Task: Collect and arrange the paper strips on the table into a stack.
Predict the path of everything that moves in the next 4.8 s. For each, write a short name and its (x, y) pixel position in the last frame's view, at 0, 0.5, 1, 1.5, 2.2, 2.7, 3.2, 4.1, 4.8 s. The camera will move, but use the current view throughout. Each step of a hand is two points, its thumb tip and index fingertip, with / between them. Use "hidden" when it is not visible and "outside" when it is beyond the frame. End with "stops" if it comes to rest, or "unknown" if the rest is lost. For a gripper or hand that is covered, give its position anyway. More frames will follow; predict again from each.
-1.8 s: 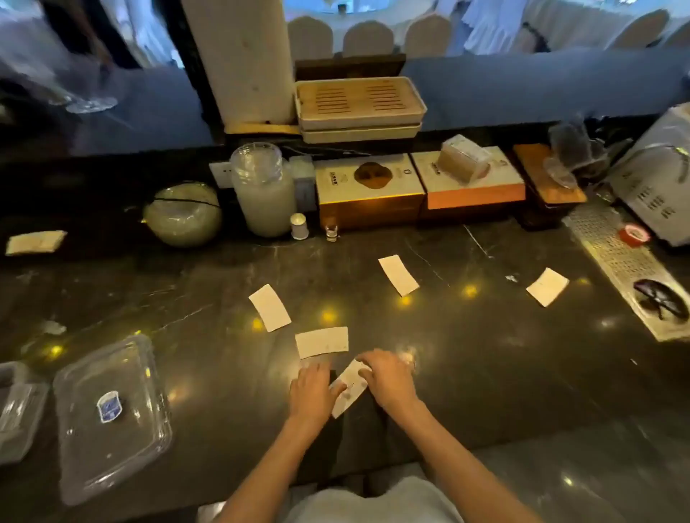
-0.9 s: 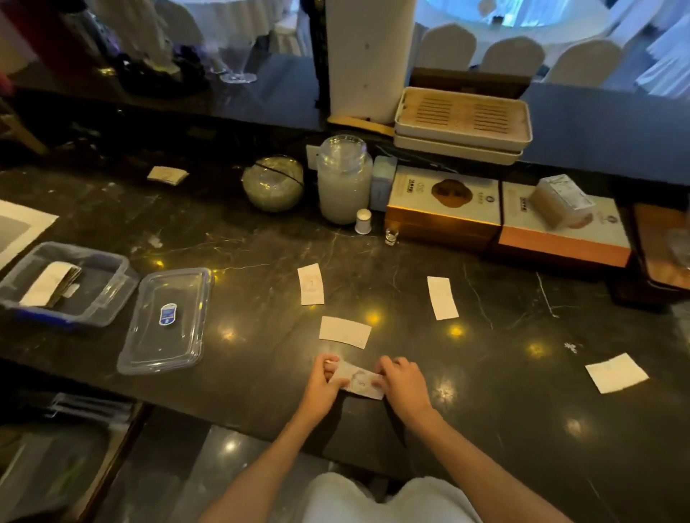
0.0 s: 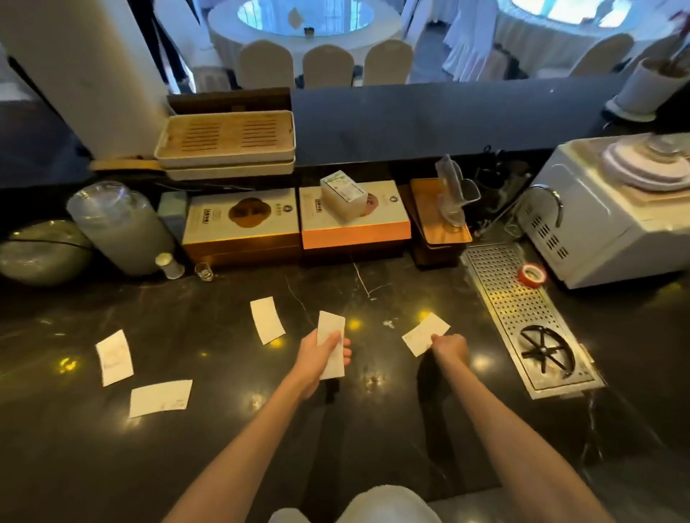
white paper strip stack: (331, 344) (303, 355) (232, 373) (170, 354) (150, 343) (97, 362) (48, 388) (96, 385) (36, 469)
white paper strip: (425, 334) (390, 328) hidden hidden hidden hidden hidden hidden hidden
white paper strip: (266, 320) (266, 320) (266, 320) (266, 320) (219, 321) (101, 360) hidden hidden hidden
white paper strip: (114, 358) (114, 358) (114, 358) (114, 358) (114, 358) (114, 358) (119, 357) (106, 383) hidden
left hand: (338, 333)/(338, 330) (310, 342)/(308, 341) (219, 341)/(251, 348) (157, 328)/(180, 332) (141, 321)/(159, 327) (85, 344)/(99, 346) (43, 371)/(46, 373) (89, 357)/(106, 363) (30, 437)/(39, 440)
right hand: (436, 336)/(442, 344) (401, 334)/(410, 328) (235, 363)/(229, 357) (187, 336)/(187, 330) (223, 323)/(230, 319) (98, 357)/(101, 356) (108, 368)/(140, 346) (109, 370)/(107, 365) (171, 409)/(178, 392)

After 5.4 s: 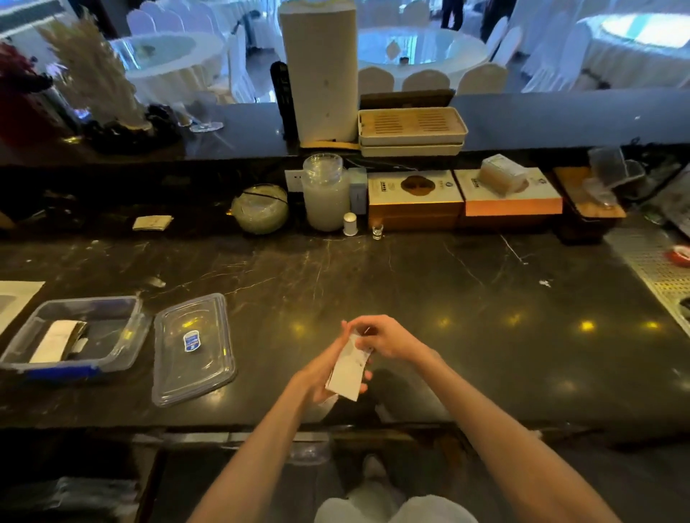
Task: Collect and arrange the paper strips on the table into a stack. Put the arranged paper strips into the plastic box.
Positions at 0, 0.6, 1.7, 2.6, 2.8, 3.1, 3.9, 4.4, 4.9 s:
white paper strip stack: (349, 367) (236, 414) outside (153, 238) (169, 251) (176, 254) (176, 254) (173, 255) (116, 232)
left hand: (349, 324)/(373, 348) (222, 366)/(262, 378) outside (145, 240)/(151, 231) (161, 254)/(167, 248) (167, 259)/(175, 243) (163, 259)/(173, 248) (159, 264)/(171, 250) (109, 241)/(110, 237)
right hand: (359, 342)/(347, 331) (239, 381)/(233, 365) (8, 351)/(16, 337) (163, 241)/(160, 227) (181, 254)/(176, 243) (189, 261)/(188, 243) (188, 263)/(187, 245) (189, 265)/(181, 246) (111, 234)/(122, 233)

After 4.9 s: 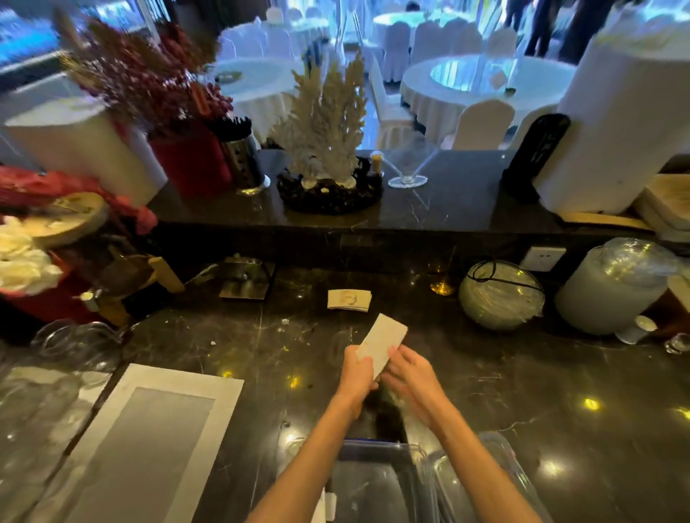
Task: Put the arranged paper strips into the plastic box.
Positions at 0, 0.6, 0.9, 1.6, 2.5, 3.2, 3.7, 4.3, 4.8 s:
white paper strip stack: (381, 344) (348, 348) (345, 295) (352, 300) (388, 350) (387, 351) (387, 351) (385, 347) (386, 344)
left hand: (371, 356)/(368, 349) (341, 335)/(343, 318) (333, 291)/(328, 286) (345, 294)/(326, 294) (377, 357)/(386, 339) (378, 360)/(381, 328) (375, 360)/(381, 334) (371, 335)/(377, 332) (369, 328)/(376, 337)
right hand: (388, 353)/(384, 345) (350, 340)/(341, 320) (358, 299)/(368, 295) (367, 301)/(371, 297) (399, 365)/(401, 335) (397, 369)/(401, 340) (397, 347)/(398, 339) (399, 340)/(399, 332) (400, 336)/(399, 330)

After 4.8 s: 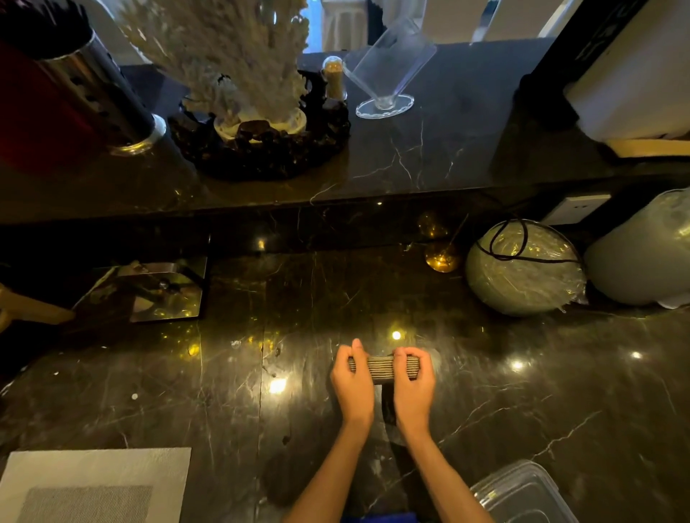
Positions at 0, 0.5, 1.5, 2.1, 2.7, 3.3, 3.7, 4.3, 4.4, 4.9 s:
white paper strip stack: (382, 368) (379, 372) outside outside outside outside outside stops
clear plastic box with blue clips: (383, 519) (383, 519) (383, 519) (383, 519) outside outside outside outside outside outside
left hand: (355, 345)/(366, 358) (353, 349)/(364, 361) outside outside outside outside outside outside outside outside
right hand: (399, 353)/(398, 348) (399, 357)/(394, 356) outside outside outside outside outside outside stops

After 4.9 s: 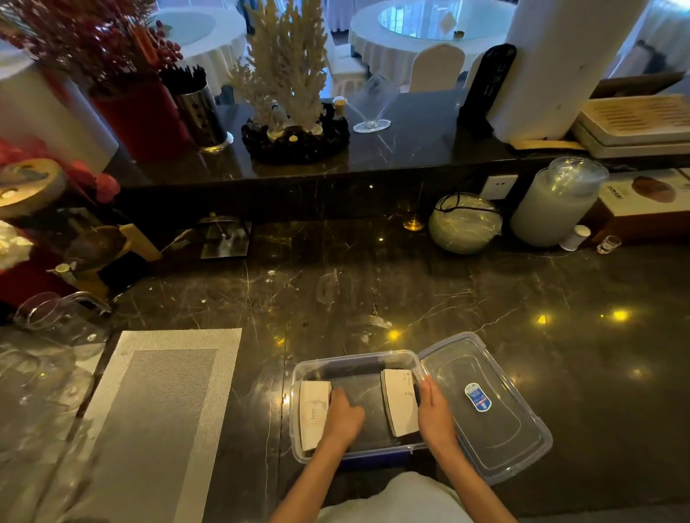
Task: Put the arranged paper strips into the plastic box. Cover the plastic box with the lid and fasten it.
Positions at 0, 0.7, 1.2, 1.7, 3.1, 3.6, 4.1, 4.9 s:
clear plastic lid with blue label: (479, 400) (479, 400) (479, 400) (485, 402) (356, 359) (360, 396) stops
left hand: (358, 409)/(353, 391) (391, 395)/(400, 401) (391, 393)/(398, 396) (444, 348)/(444, 347) (290, 369)/(288, 366) (293, 409)/(293, 407) (294, 415)/(291, 407) (296, 415)/(295, 407)
right hand: (423, 382)/(415, 376) (423, 380)/(413, 375) (422, 381)/(410, 381) (538, 460)/(532, 460) (418, 358)/(414, 343) (423, 391)/(422, 371) (422, 397)/(420, 376) (417, 396)/(415, 371)

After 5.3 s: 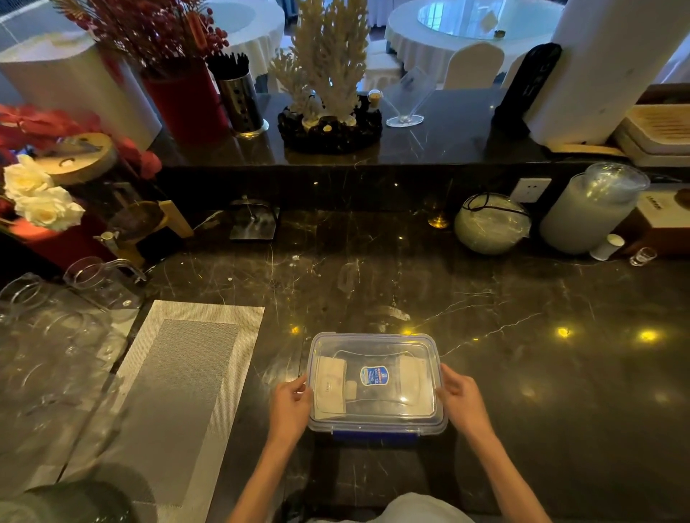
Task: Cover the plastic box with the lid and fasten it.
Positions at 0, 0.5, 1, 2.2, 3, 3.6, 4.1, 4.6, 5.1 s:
clear plastic lid with blue label: (375, 378) (374, 378) (373, 376) (375, 377) (374, 378) (374, 378) (375, 378) (374, 377) (374, 347)
clear plastic box with blue clips: (376, 390) (376, 390) (376, 390) (376, 390) (375, 387) (375, 387) (373, 386) (376, 385) (375, 355)
left hand: (312, 389)/(307, 374) (315, 384)/(306, 363) (356, 370)/(348, 339) (377, 351)/(374, 332) (379, 343)/(377, 326) (379, 342)/(377, 326) (364, 345)/(352, 311) (327, 373)/(316, 361) (331, 344)/(322, 334)
right hand: (432, 384)/(431, 360) (432, 385)/(437, 361) (384, 373)/(397, 341) (370, 462)/(366, 398) (401, 470)/(383, 409) (396, 470)/(381, 421) (397, 405)/(398, 371) (416, 378)/(432, 354) (415, 349)/(429, 330)

